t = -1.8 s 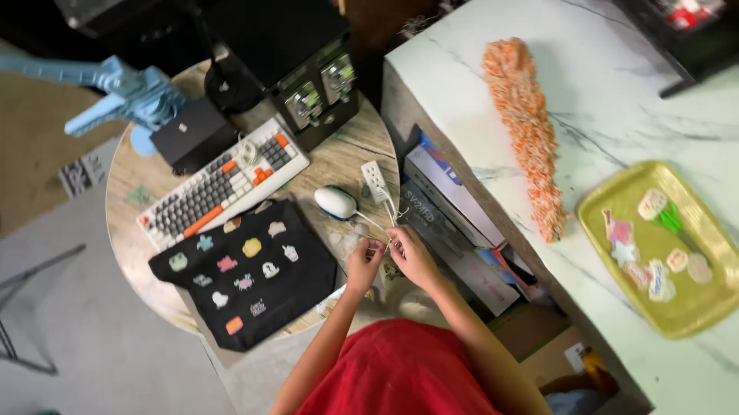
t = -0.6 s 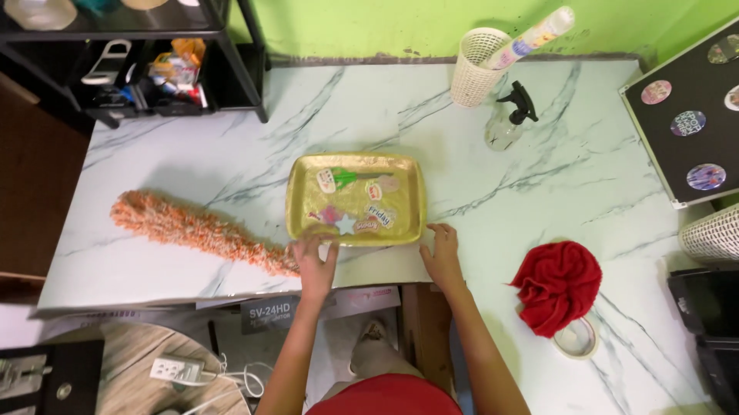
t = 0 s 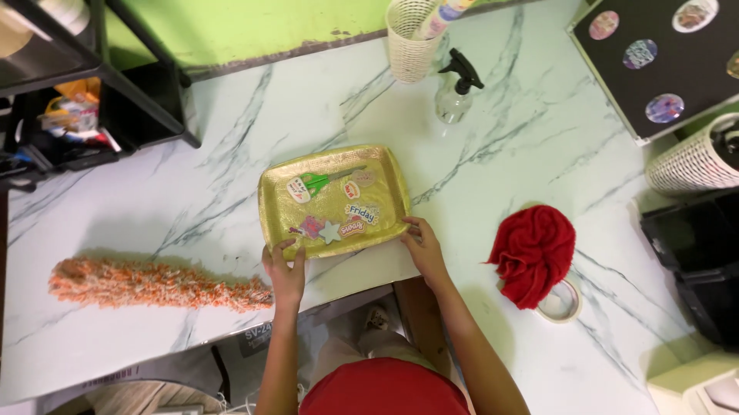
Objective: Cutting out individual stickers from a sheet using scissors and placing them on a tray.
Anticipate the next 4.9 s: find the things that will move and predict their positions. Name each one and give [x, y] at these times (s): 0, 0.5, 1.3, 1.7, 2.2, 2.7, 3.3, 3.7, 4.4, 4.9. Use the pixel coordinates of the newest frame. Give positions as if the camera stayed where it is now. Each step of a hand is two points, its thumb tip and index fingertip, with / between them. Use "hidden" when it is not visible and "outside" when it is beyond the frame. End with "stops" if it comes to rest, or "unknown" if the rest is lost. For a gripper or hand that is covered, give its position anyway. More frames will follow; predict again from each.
red cloth: [532, 254] [532, 254] [505, 243] [392, 250] [374, 253] [468, 259] [507, 298] [517, 312] [569, 370] [649, 382]
left hand: [302, 250]/[291, 241] [372, 243]/[370, 230] [445, 270]/[450, 250] [372, 263]/[374, 234] [360, 257]/[374, 246] [437, 259]/[444, 251] [479, 251]/[485, 258] [512, 248]/[506, 260] [545, 277]/[545, 275] [605, 259]/[607, 250]
right hand: [403, 235]/[404, 220] [448, 263]/[453, 245] [493, 260]/[503, 252] [411, 268]/[411, 254] [382, 268]/[387, 243] [494, 273]/[500, 254] [552, 323]/[557, 302] [546, 326]/[531, 305] [673, 382]/[641, 377] outside/[735, 401]

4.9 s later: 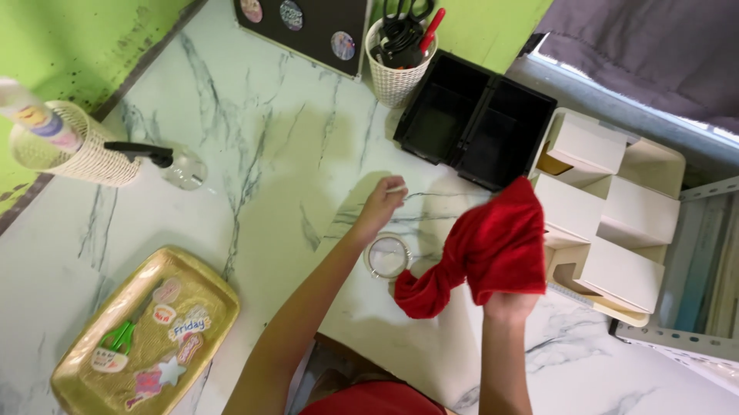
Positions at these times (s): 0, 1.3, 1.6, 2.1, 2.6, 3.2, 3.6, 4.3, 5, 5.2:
red cloth: [487, 251] [447, 250] [419, 263] [417, 239] stops
thin white tape roll: [388, 256] [355, 237] [343, 234] [297, 280] outside outside outside hidden outside outside
left hand: [404, 190]/[403, 181] [357, 227]/[358, 216] [342, 232]/[335, 214] [288, 275]/[277, 263] outside/[118, 414] outside outside unknown
right hand: [538, 250]/[524, 224] [477, 238]/[463, 223] [405, 259]/[409, 238] [312, 289]/[315, 252] [173, 403]/[158, 375] outside outside outside outside outside

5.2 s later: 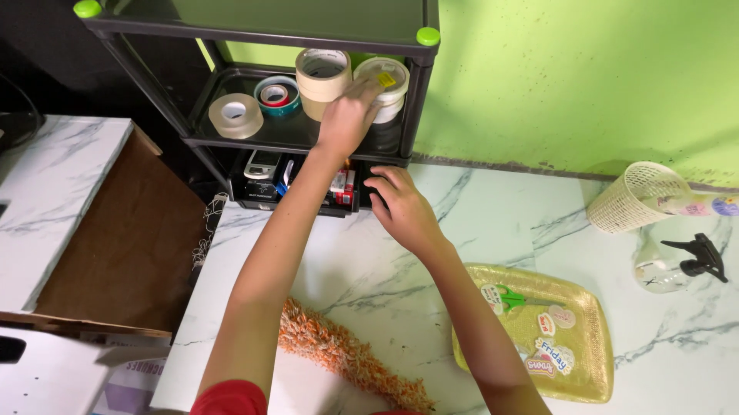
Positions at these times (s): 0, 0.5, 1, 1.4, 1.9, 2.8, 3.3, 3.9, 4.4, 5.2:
thin white tape roll: [381, 78] [471, 73] stops
clear sticker sheet: [696, 205] [696, 205] [696, 205] [696, 205] [696, 205] [696, 205] [696, 205] [696, 205] outside [640, 239]
bunch of cut-out stickers: [545, 356] [545, 356] [586, 368] [572, 366] [577, 362] [572, 365] [567, 355] [562, 361] stops
left hand: [379, 105]/[377, 86] [461, 278]/[464, 271] [551, 360]/[555, 337] [541, 360]/[538, 334] [541, 361]/[538, 343] [545, 362]/[545, 347] [564, 359]/[564, 341] [697, 294]/[700, 286] outside [642, 261]/[626, 243]
right hand: [372, 198]/[370, 185] [499, 299]/[498, 283] [590, 382]/[592, 362] [589, 354]/[598, 325] [594, 367]/[595, 340] [598, 369]/[604, 345] [573, 373]/[569, 348] [726, 261]/outside outside [646, 275]/[645, 245]

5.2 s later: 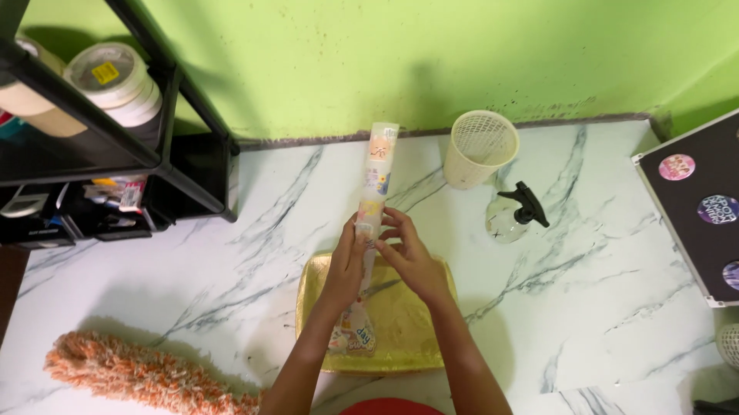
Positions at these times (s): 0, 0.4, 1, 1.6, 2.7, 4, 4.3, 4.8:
clear sticker sheet: [372, 207] [371, 233] [363, 239] [344, 264] [333, 266] [369, 263] stops
small strip of tape: hidden hidden [366, 259] [369, 254] [399, 239] [475, 158] [470, 155] [477, 145]
left hand: [363, 235]/[363, 214] [365, 254]/[355, 236] [371, 268]/[352, 240] [332, 267]/[352, 263] [318, 269]/[358, 244] [365, 250]/[391, 240] stops
right hand: [378, 245]/[384, 211] [371, 254]/[378, 229] [373, 256]/[375, 254] [388, 252]/[385, 253] [412, 239]/[413, 240] [461, 184]/[466, 180] [449, 189]/[462, 169] [495, 148]/[493, 138]

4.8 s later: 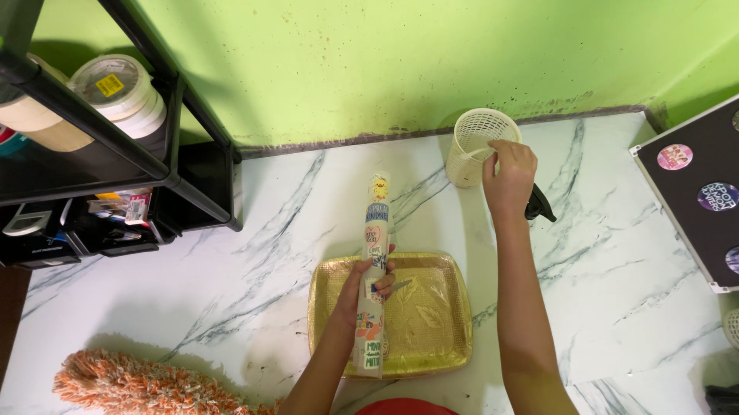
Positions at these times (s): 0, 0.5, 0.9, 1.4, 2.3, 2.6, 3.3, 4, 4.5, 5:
clear sticker sheet: [374, 273] [374, 274] [373, 276] [369, 277] [368, 279] [364, 275] [368, 265] [372, 267] [381, 265] [382, 260]
small strip of tape: [477, 151] [475, 158] [477, 160] [476, 165] [474, 172] [472, 172] [466, 173] stops
left hand: [370, 260]/[393, 248] [370, 260]/[393, 250] [368, 262]/[392, 252] [364, 262]/[387, 252] [364, 264]/[385, 253] [351, 258]/[375, 257] [365, 273]/[351, 248] [319, 268]/[303, 253] [328, 286]/[320, 264] [328, 281]/[320, 270]
right hand: [495, 153]/[492, 144] [495, 159]/[492, 148] [492, 164]/[486, 151] [459, 187]/[464, 157] [465, 173]/[471, 156] [448, 193]/[460, 163] [370, 297]/[374, 266] [438, 263]/[429, 240] [439, 266]/[443, 248] [436, 281]/[444, 251]

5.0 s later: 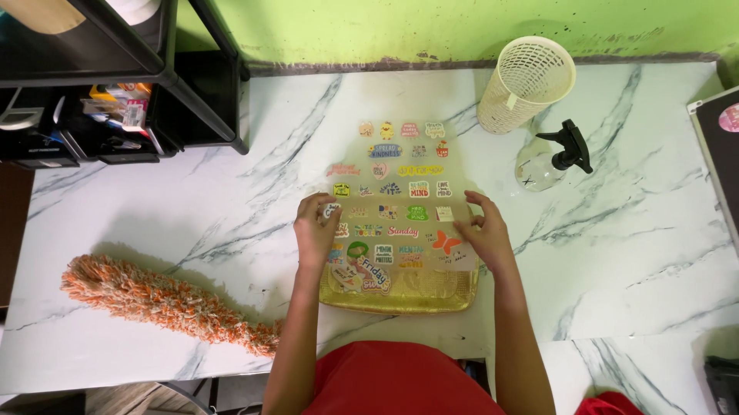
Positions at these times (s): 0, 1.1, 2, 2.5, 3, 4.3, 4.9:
clear sticker sheet: [398, 196] [399, 176] [408, 174] [414, 172] stops
green-handled scissors: [364, 250] [366, 250] [380, 271] [380, 282] [381, 244] [417, 233] [421, 264]
left hand: [340, 212]/[332, 200] [341, 210]/[336, 198] [361, 233]/[354, 213] [366, 233]/[367, 236] [386, 240]/[391, 232] [361, 222]/[357, 208] [368, 235]/[363, 197]
right hand: [455, 223]/[467, 192] [375, 263]/[370, 254] [392, 265]/[390, 258] [385, 275]/[386, 269] [382, 278]/[386, 268] [416, 252]/[418, 245] [425, 278]/[429, 280]

